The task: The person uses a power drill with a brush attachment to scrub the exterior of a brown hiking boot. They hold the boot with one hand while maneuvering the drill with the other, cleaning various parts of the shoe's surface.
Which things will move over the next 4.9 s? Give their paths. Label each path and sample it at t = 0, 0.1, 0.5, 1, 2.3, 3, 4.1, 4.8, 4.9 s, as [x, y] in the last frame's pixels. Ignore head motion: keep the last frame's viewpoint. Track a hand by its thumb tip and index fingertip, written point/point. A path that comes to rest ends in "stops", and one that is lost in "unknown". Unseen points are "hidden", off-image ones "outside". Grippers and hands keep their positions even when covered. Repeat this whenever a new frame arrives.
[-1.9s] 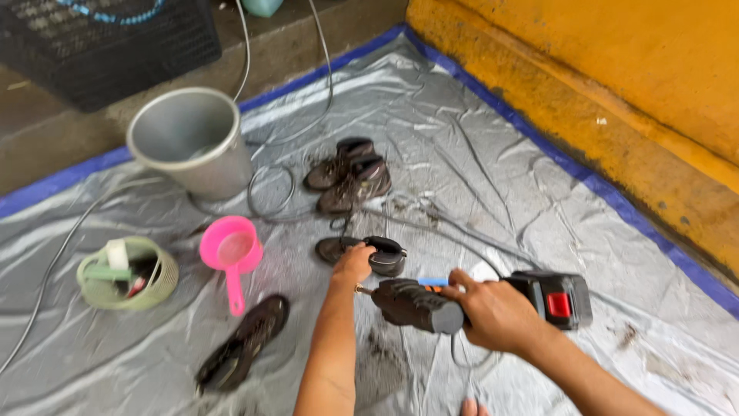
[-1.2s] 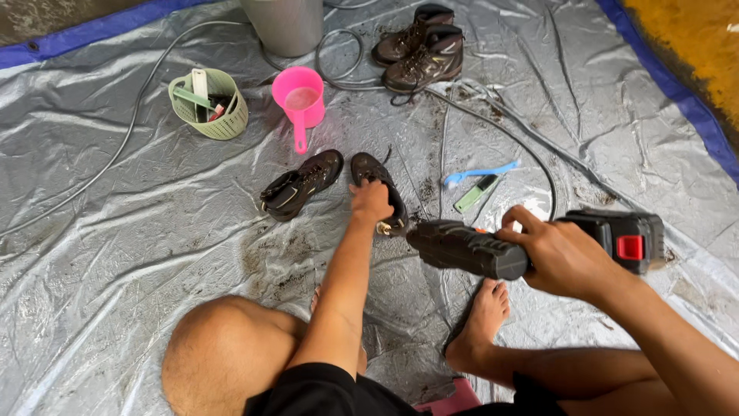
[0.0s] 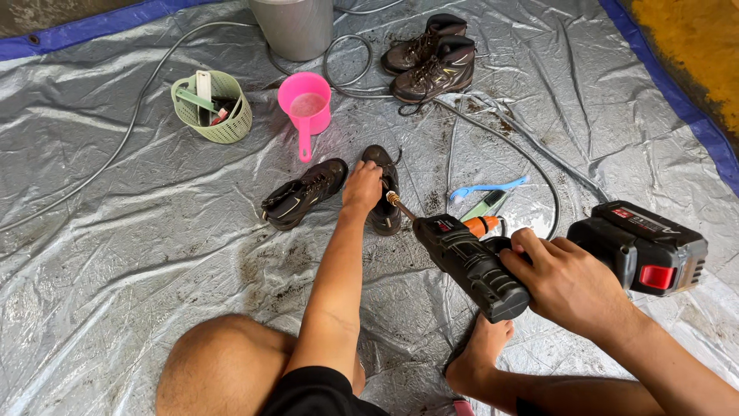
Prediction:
black cordless drill-style washer gun: [491, 268] [492, 267] [491, 270] [484, 272] [502, 255] [507, 260] [511, 241] [450, 211] [443, 216]
brown hiking boot: [380, 190] [379, 189] [379, 190] [378, 185] [385, 163] [379, 166] [374, 154] [360, 133] [360, 133]
left hand: [380, 181]/[379, 175] [373, 179]/[379, 174] [373, 190]/[383, 183] [376, 192]/[384, 175] [378, 159]/[389, 144] [379, 161]/[388, 148] [377, 151]/[385, 140] [363, 126]/[368, 109] [366, 126]/[368, 123]
right hand: [530, 274]/[512, 260] [532, 275]/[511, 260] [533, 279]/[512, 263] [520, 279]/[505, 267] [541, 271]/[526, 252] [540, 280]/[533, 255] [498, 279]/[506, 271] [453, 247]/[465, 223] [443, 254]/[457, 235]

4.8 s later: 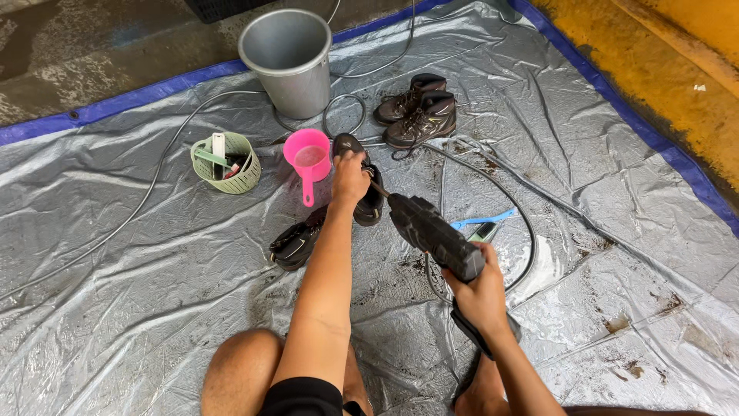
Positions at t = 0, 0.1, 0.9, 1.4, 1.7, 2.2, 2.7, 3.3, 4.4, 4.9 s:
black cordless drill-style washer gun: [441, 243] [436, 248] [438, 250] [440, 276] [444, 280] [452, 284] [454, 285] [445, 296] [460, 314] [457, 317]
brown hiking boot: [359, 178] [360, 178] [369, 176] [371, 164] [362, 164] [351, 170] [348, 174] [355, 183] [368, 195] [367, 199]
left hand: [362, 172]/[365, 157] [364, 172]/[366, 169] [369, 174]/[370, 169] [370, 171]/[371, 164] [367, 174]/[369, 167] [357, 177]/[357, 175] [354, 181]/[354, 179] [357, 189]/[359, 186] [370, 211]/[374, 205] [374, 212]/[379, 208]
right hand: [446, 275]/[455, 253] [439, 283]/[450, 264] [439, 290]/[454, 270] [464, 308]/[458, 286] [459, 305]/[461, 298] [471, 322]/[467, 301] [472, 317]/[468, 303] [457, 313]/[466, 307] [481, 333]/[481, 319] [495, 333]/[479, 317]

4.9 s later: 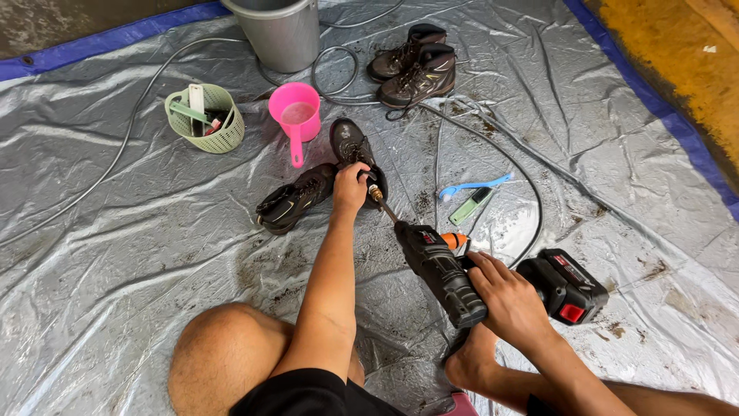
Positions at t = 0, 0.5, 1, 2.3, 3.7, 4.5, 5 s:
black cordless drill-style washer gun: [450, 280] [462, 262] [471, 258] [459, 255] [453, 247] [473, 271] [493, 275]
brown hiking boot: [358, 159] [362, 168] [368, 151] [384, 160] [389, 168] [363, 169] [362, 144]
left hand: [365, 174]/[370, 169] [364, 173]/[367, 170] [373, 162]/[375, 158] [381, 161]/[389, 159] [392, 156]/[396, 154] [388, 158]/[388, 152] [391, 158]/[386, 152]
right hand: [489, 296]/[473, 279] [491, 304]/[482, 277] [499, 293]/[494, 267] [479, 272]/[482, 257] [472, 262]/[471, 251] [497, 297]/[499, 277] [514, 303]/[518, 288]

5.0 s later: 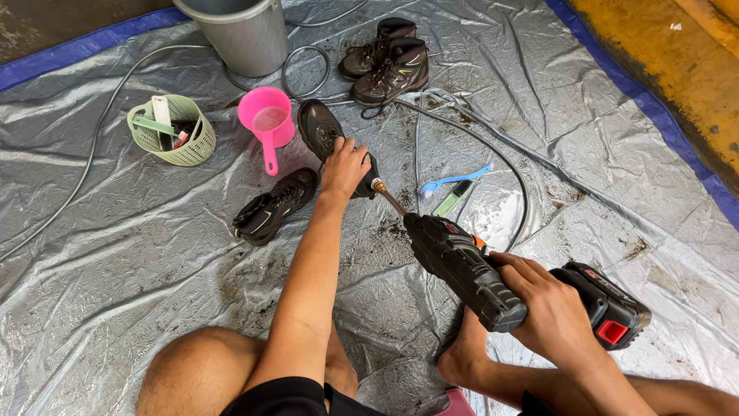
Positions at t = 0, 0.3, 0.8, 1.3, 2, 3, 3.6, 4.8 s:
black cordless drill-style washer gun: [475, 275] [481, 275] [477, 279] [472, 280] [460, 267] [415, 274] [437, 234] [461, 211]
brown hiking boot: [336, 147] [338, 146] [340, 158] [350, 155] [359, 154] [353, 170] [343, 188] [314, 169]
left hand: [368, 159]/[362, 154] [367, 157]/[362, 153] [355, 180]/[356, 166] [350, 201]/[366, 174] [353, 203]/[372, 179] [367, 143]/[321, 149] [339, 149]/[294, 171] [273, 136]/[263, 174]
right hand: [497, 302]/[500, 286] [504, 299]/[502, 279] [501, 307]/[499, 285] [488, 306]/[486, 277] [489, 272]/[480, 258] [444, 291]/[433, 279] [455, 228]/[436, 227] [485, 221]/[464, 193]

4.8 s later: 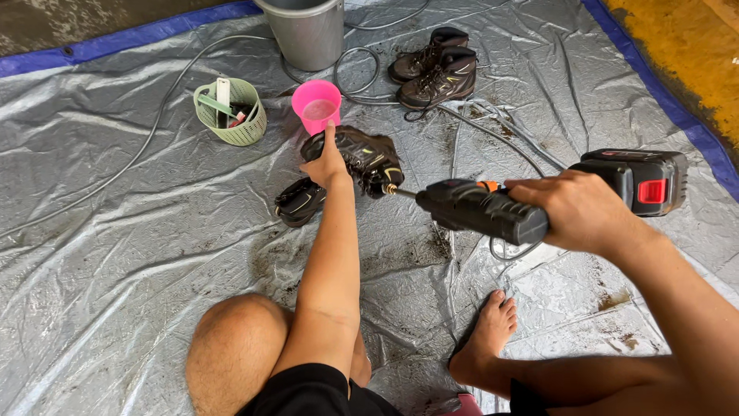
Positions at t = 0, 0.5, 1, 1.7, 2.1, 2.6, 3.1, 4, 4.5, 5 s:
black cordless drill-style washer gun: [502, 211] [513, 226] [534, 222] [526, 203] [531, 207] [467, 229] [472, 241] [472, 241] [492, 201] [491, 228]
brown hiking boot: [360, 159] [370, 175] [393, 162] [376, 190] [380, 188] [376, 192] [379, 177] stops
left hand: [329, 123]/[311, 159] [369, 133]/[325, 150] [418, 165]/[382, 138] [392, 174]/[394, 175] [389, 171]/[393, 175] [366, 205]/[367, 201] [362, 188]/[363, 177] [353, 194]/[360, 186] [355, 195]/[363, 183] [368, 197]/[366, 187]
right hand: [526, 223]/[507, 195] [539, 236]/[521, 212] [561, 239]/[542, 206] [550, 214]/[533, 189] [579, 219]/[547, 190] [485, 233]/[477, 222] [491, 222]/[481, 224] [500, 242]/[488, 232] [509, 231]/[511, 222] [470, 238]/[478, 239]

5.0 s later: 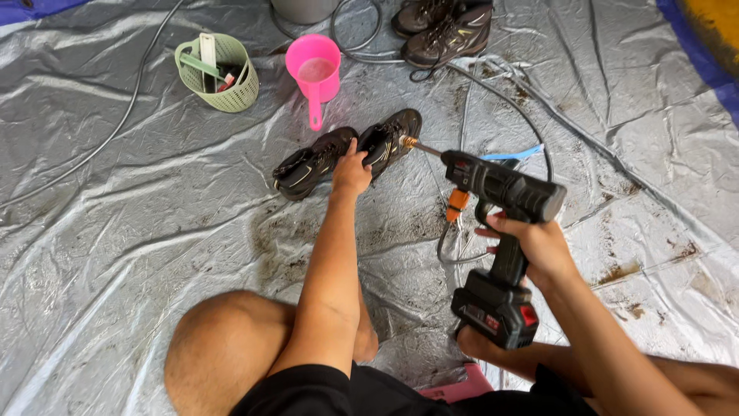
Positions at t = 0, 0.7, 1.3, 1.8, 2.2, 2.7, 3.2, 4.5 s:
black cordless drill-style washer gun: [506, 203] [505, 224] [477, 240] [471, 228] [478, 214] [477, 220] [479, 237] [491, 236]
left hand: [369, 166]/[367, 155] [363, 162]/[363, 153] [360, 162]/[361, 152] [366, 168]/[361, 154] [362, 149]/[356, 146] [367, 152]/[362, 146] stops
right hand: [483, 214]/[491, 215] [499, 261]/[504, 245] [483, 280]/[490, 265] [478, 267]/[485, 234] [491, 259]/[499, 225] [507, 265]/[497, 229] [505, 281]/[499, 249] [509, 277]/[513, 261]

